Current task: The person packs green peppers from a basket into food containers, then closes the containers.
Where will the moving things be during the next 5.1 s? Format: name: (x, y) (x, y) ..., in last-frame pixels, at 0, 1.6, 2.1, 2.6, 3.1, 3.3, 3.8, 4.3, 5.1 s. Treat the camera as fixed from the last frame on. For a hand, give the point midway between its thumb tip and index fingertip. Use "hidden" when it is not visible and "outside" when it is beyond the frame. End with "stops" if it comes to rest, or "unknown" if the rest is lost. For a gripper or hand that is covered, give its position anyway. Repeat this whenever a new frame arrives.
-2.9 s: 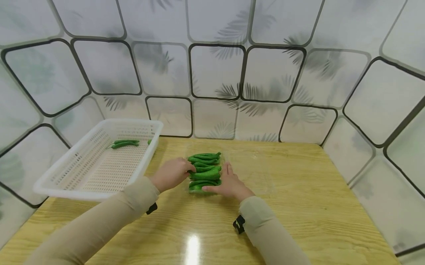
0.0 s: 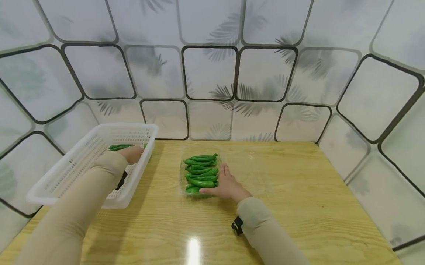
green pepper: (145, 146) (139, 150) (134, 154) (133, 146) (131, 139) (132, 137) (141, 133) (162, 138) (188, 162)
left hand: (145, 155) (139, 168) (130, 163) unknown

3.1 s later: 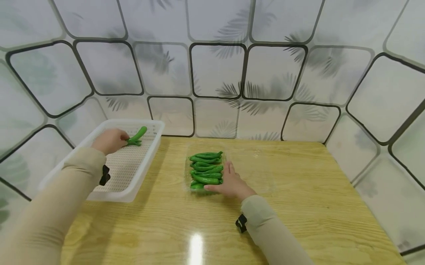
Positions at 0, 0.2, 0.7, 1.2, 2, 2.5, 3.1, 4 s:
green pepper: (138, 135) (139, 133) (148, 129) (168, 135) (193, 159) (205, 173) (208, 179) (207, 178)
left hand: (128, 141) (130, 140) (139, 138) (157, 143) (181, 163) (190, 177) (196, 181) (182, 156)

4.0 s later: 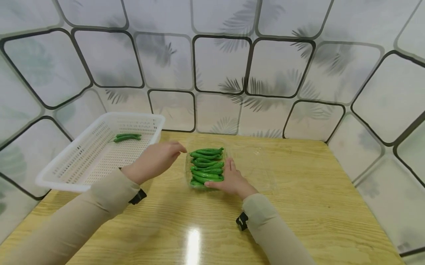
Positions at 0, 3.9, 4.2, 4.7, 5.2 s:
pair of thin dark green peppers: (127, 137) (128, 140) (129, 135) (136, 129) (151, 123)
left hand: (183, 153) (120, 141) (122, 136) (129, 129) (145, 123)

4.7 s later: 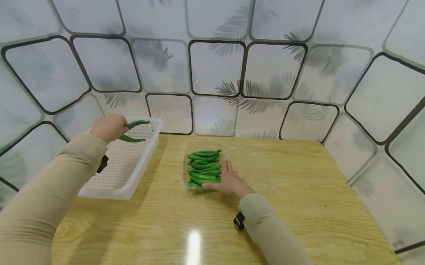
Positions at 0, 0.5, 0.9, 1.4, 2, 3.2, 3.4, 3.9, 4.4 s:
pair of thin dark green peppers: (133, 131) (147, 126) (170, 127) (197, 143) (209, 158) (217, 189) stops
clear plastic clamshell container: (205, 170) (205, 170) (205, 170) (205, 170) (205, 170) (205, 171) (206, 174) (208, 182) (216, 187)
left hand: (127, 132) (142, 126) (161, 126) (188, 140) (201, 157) (195, 164) (192, 161) (186, 161) (183, 168)

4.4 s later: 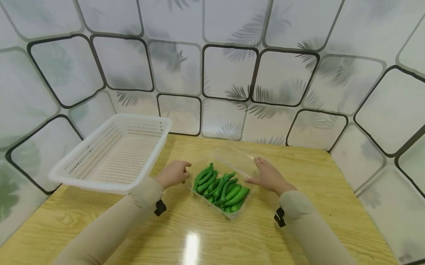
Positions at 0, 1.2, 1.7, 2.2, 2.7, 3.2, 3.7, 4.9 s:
clear plastic clamshell container: (222, 189) (226, 187) (228, 188) (230, 189) (229, 190) (230, 190) (230, 189) (230, 186)
left hand: (190, 169) (202, 159) (200, 154) (198, 155) (196, 177) (197, 191) (199, 200) (199, 193)
right hand: (249, 169) (255, 165) (254, 164) (253, 165) (253, 165) (255, 166) (258, 167) (262, 191)

